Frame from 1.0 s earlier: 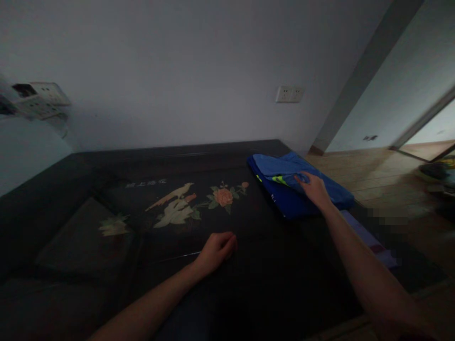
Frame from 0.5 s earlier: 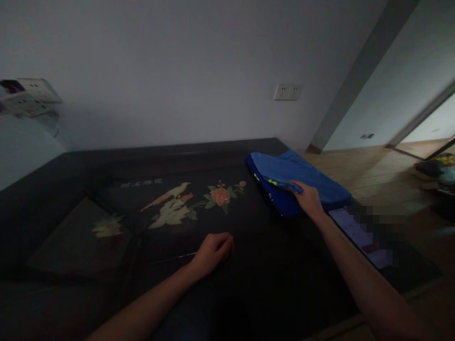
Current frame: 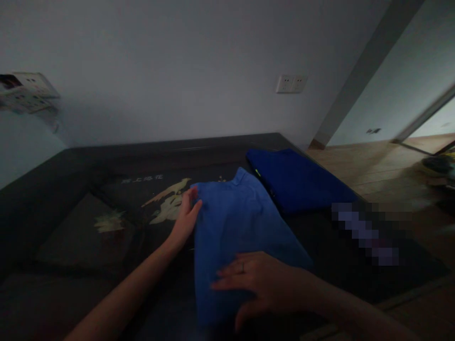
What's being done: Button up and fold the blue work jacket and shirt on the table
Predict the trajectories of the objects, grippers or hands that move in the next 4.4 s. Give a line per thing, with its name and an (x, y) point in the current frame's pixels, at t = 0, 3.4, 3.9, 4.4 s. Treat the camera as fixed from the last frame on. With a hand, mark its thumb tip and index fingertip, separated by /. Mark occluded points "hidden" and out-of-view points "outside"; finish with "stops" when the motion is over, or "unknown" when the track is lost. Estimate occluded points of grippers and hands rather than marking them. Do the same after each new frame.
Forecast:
blue short-sleeved work shirt with yellow stripe: (238, 237) (212, 178) (222, 218) (220, 226)
left hand: (202, 203)/(201, 190) (122, 179)/(137, 177) unknown
right hand: (237, 289)/(217, 268) (298, 170)/(284, 166) (325, 260)/(316, 255) (293, 245)/(282, 236)

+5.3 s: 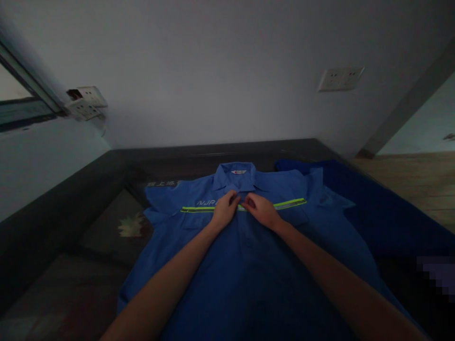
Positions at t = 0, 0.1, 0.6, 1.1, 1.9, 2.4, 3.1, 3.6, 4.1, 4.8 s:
blue short-sleeved work shirt with yellow stripe: (245, 244) (245, 246) (244, 248) (244, 247) (244, 247) (244, 247) (245, 249) (247, 255) (250, 258) (247, 261)
left hand: (239, 198)/(239, 201) (240, 199)/(239, 202) (241, 199)/(239, 203) (241, 198)/(239, 202) (242, 198)/(241, 201) (239, 195)/(241, 193) (239, 201)/(245, 196) (239, 200)/(246, 198) (239, 200)/(240, 201) (244, 233)/(242, 235)
right hand: (243, 205)/(246, 205) (243, 205)/(246, 206) (242, 204)/(245, 206) (244, 203)/(246, 204) (244, 204)/(246, 201) (247, 202)/(247, 202) (248, 200)/(249, 198) (245, 204)/(247, 201) (256, 194)/(257, 195) (251, 240)/(254, 241)

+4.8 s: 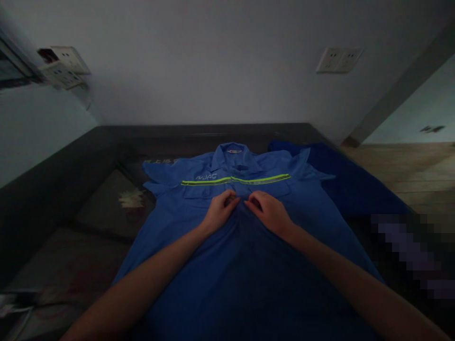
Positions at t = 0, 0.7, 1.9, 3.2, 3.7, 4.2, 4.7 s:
left hand: (239, 200)/(237, 202) (239, 200)/(233, 209) (240, 202)/(231, 208) (243, 210)/(245, 210) (237, 197)/(237, 199) (237, 205)/(243, 202) (254, 231)/(244, 238)
right hand: (245, 205)/(247, 207) (243, 205)/(246, 211) (244, 208)/(243, 210) (244, 209)/(230, 198) (245, 206)/(239, 204) (252, 201)/(251, 205) (259, 191)/(261, 195)

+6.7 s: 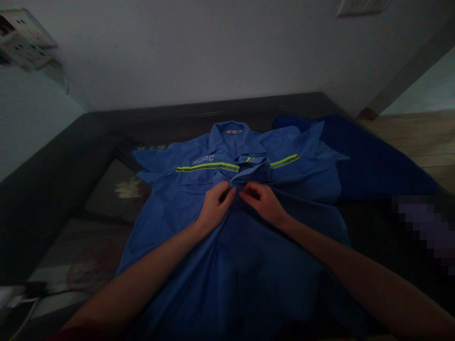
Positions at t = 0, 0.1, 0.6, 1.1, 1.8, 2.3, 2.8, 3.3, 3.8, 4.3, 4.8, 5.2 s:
left hand: (236, 189)/(229, 200) (236, 189)/(232, 196) (237, 190)/(233, 197) (237, 191)/(231, 199) (240, 195)/(239, 199) (231, 185)/(234, 191) (237, 191)/(238, 193) (241, 198)/(241, 199) (239, 193)/(241, 192) (236, 189)/(237, 188) (238, 190)/(236, 191) (237, 190)/(236, 192)
right hand: (238, 194)/(243, 199) (238, 195)/(242, 198) (239, 197)/(238, 194) (239, 201)/(237, 204) (242, 196)/(237, 190) (239, 195)/(241, 192) (240, 193)/(246, 198) (242, 197)/(244, 200) (243, 194)/(243, 193) (242, 195)/(240, 194) (241, 196)/(236, 193) (238, 198)/(235, 198)

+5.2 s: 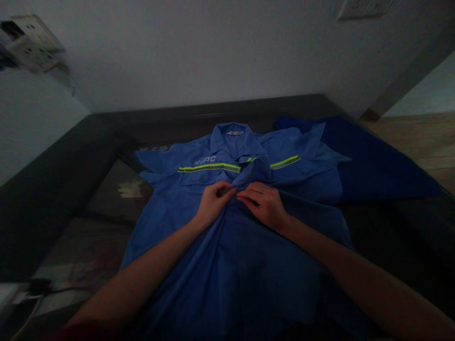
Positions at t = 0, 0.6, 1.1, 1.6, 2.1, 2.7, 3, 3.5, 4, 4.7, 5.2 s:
left hand: (238, 190)/(236, 193) (239, 192)/(236, 195) (239, 194)/(241, 192) (239, 202)/(243, 187) (245, 207)/(237, 211) (243, 202)/(229, 204) (239, 196)/(225, 199) (234, 192)/(225, 198) (234, 192)/(227, 200) (231, 200)/(238, 193) (211, 195)/(210, 199)
right hand: (239, 198)/(236, 199) (240, 194)/(233, 182) (243, 194)/(243, 195) (242, 194)/(248, 200) (255, 177)/(258, 180) (234, 210)/(233, 204) (238, 206)/(236, 204) (237, 203)/(238, 205) (239, 198)/(240, 202) (246, 190)/(247, 192) (253, 183)/(261, 189)

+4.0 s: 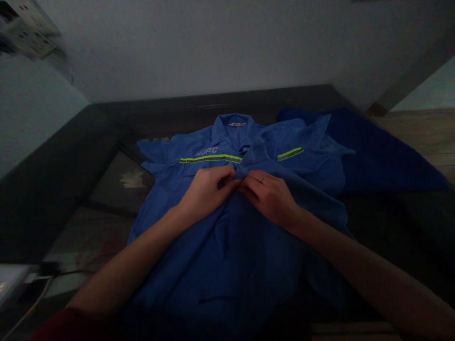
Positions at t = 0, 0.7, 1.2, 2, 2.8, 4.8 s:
left hand: (236, 181)/(229, 189) (233, 189)/(240, 183) (213, 185)/(212, 189) (240, 186)/(233, 188) (240, 182)/(231, 182) (207, 148)/(204, 154)
right hand: (241, 187)/(242, 192) (247, 179)/(249, 182) (256, 172)/(264, 178) (266, 164)/(263, 148) (247, 190)/(242, 194) (308, 137)/(304, 131)

